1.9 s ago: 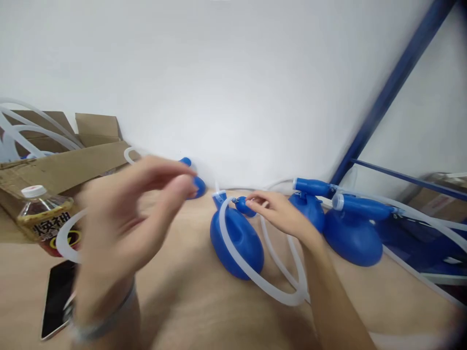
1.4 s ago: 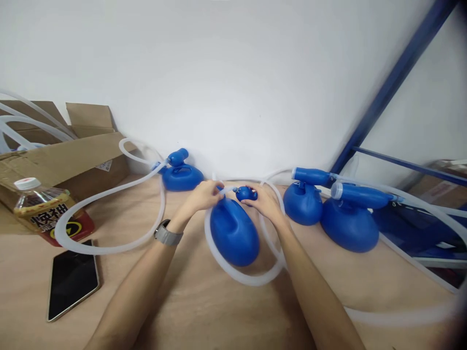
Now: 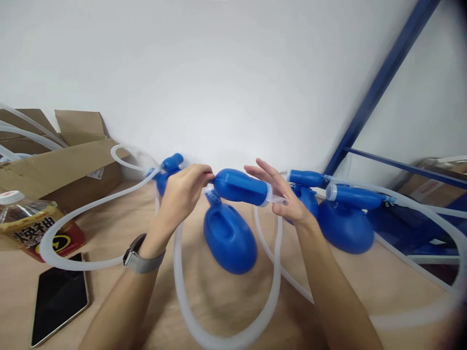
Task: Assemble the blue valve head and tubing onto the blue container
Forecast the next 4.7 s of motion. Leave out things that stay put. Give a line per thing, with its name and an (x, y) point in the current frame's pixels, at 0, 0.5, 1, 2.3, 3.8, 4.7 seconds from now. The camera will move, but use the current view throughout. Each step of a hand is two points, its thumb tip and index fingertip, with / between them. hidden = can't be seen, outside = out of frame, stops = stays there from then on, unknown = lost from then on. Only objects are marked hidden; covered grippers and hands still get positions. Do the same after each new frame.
blue valve head with handle: (241, 187) (254, 182) (246, 189) (244, 212) (294, 187) (244, 190)
translucent corrugated tubing: (248, 337) (286, 320) (295, 317) (284, 341) (326, 324) (312, 330)
translucent cap with loop: (269, 195) (289, 174) (277, 184) (276, 207) hidden (278, 187)
left hand: (212, 174)/(212, 175) (222, 183)/(224, 184) (221, 195)/(225, 194) (225, 216)/(218, 223) (242, 200)/(232, 217) (235, 203)/(234, 194)
right hand: (265, 209)/(251, 163) (272, 171)/(268, 172) (265, 183)/(261, 175) (264, 222)/(258, 197) (336, 179)/(310, 165) (270, 185)/(263, 177)

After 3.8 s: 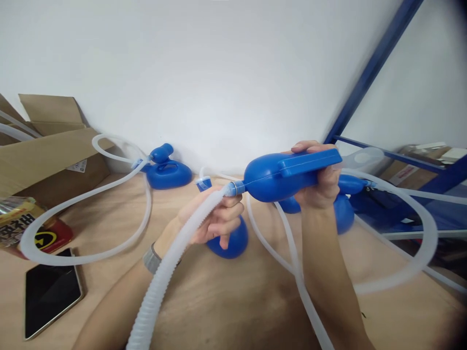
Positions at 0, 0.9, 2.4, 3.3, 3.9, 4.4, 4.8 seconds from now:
blue valve head with handle: (285, 175) (238, 180) (273, 182) (234, 218) (220, 192) (232, 179) (229, 184)
blue plastic container: (226, 231) (226, 231) (226, 231) (218, 224) (229, 230) (235, 215) (233, 217)
translucent corrugated tubing: (305, 297) (294, 302) (283, 307) (246, 322) stops
left hand: (231, 188)/(220, 206) (225, 192)/(224, 184) (261, 203)/(242, 214) (208, 190)/(208, 184) (211, 191)/(213, 186) (215, 192)/(217, 191) (199, 178)/(196, 186)
right hand: (321, 165)/(298, 151) (259, 173)/(253, 165) (318, 143)/(288, 160) (221, 179)/(216, 193) (243, 169)/(229, 174) (257, 168)/(244, 171) (250, 166)/(237, 174)

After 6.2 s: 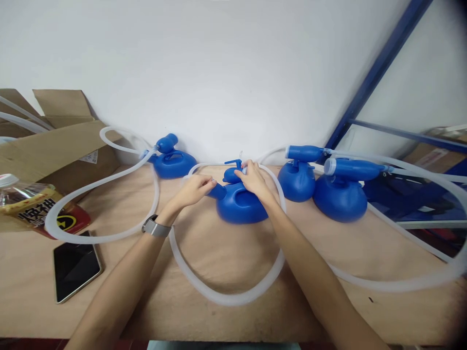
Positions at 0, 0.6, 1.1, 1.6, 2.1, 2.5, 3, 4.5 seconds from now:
blue valve head with handle: (233, 175) (233, 175) (231, 176) (229, 177) (228, 179) (230, 179) (218, 170) (204, 169)
white spout ring: (213, 183) (212, 185) (211, 186) (213, 189) (213, 192) hidden hidden hidden
translucent cap with loop: hidden hidden hidden hidden hidden hidden (241, 176) (232, 171)
left hand: (218, 181)/(204, 189) (219, 191)/(204, 191) (215, 193)/(203, 193) (217, 194)/(207, 196) (216, 200)/(205, 200) (198, 197)/(192, 198) (231, 182)/(214, 154) (214, 180)/(202, 161)
right hand: (237, 171)/(243, 167) (236, 173)/(243, 168) (235, 175)/(241, 169) (234, 176)/(239, 170) (234, 181)/(237, 174) (233, 179)/(242, 173) (238, 148)/(233, 164) (230, 164)/(236, 177)

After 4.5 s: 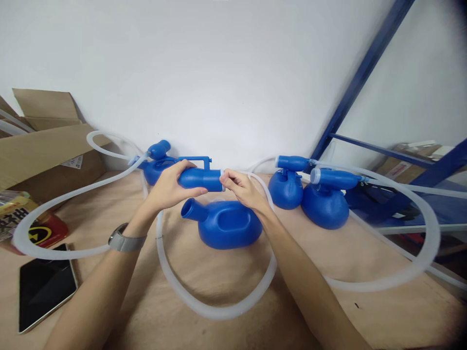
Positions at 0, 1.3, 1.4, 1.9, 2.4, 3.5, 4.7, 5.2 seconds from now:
blue valve head with handle: (197, 178) (157, 201) stops
blue plastic container: (228, 224) (240, 231) (241, 231) (242, 232) (241, 232) (242, 234) (239, 239) (239, 239)
white spout ring: hidden hidden hidden (195, 206) (198, 212) (203, 214) (195, 218) (195, 218)
translucent cap with loop: (224, 180) hidden hidden (218, 202) stops
left hand: (207, 189)/(195, 169) (191, 211)/(201, 204) (190, 206)/(198, 194) (201, 207)/(191, 192) (202, 214)/(199, 202) (215, 215)/(217, 205) unknown
right hand: (223, 173)/(228, 185) (232, 226)/(220, 206) (231, 226)/(221, 206) (231, 226)/(222, 205) (231, 226)/(222, 206) (229, 228)/(218, 209) (237, 195)/(232, 195) (237, 206)/(237, 205)

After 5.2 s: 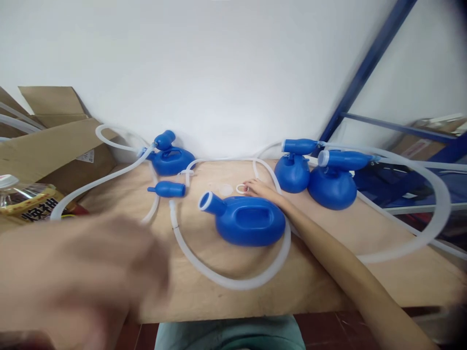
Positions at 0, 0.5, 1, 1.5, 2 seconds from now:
blue valve head with handle: (169, 190) (176, 179) (209, 173) (231, 177) (238, 168)
white plastic ring: (242, 189) (236, 167) (240, 173) (262, 176) hidden
right hand: (244, 192)/(244, 190) (243, 172)/(242, 173) (238, 180)/(232, 154) (267, 171)/(239, 150) (208, 193)/(201, 181)

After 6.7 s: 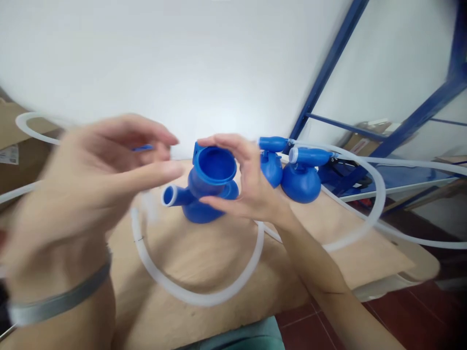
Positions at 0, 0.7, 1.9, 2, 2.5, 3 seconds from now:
blue valve head with handle: (213, 170) (209, 171) (208, 180) (209, 183) (225, 161) (221, 178)
translucent cap with loop: (152, 202) (213, 191) (182, 184) (186, 187) (214, 159) (210, 178)
left hand: (174, 168)/(156, 144) (212, 148)/(216, 157) (185, 140)/(197, 154) (190, 144)/(205, 154) (150, 185)/(141, 184) (161, 181)/(158, 169)
right hand: (202, 201)/(213, 141) (202, 190)/(239, 134) (196, 194)/(204, 155) (197, 198)/(206, 160) (219, 172)/(234, 146) (217, 185)/(221, 175)

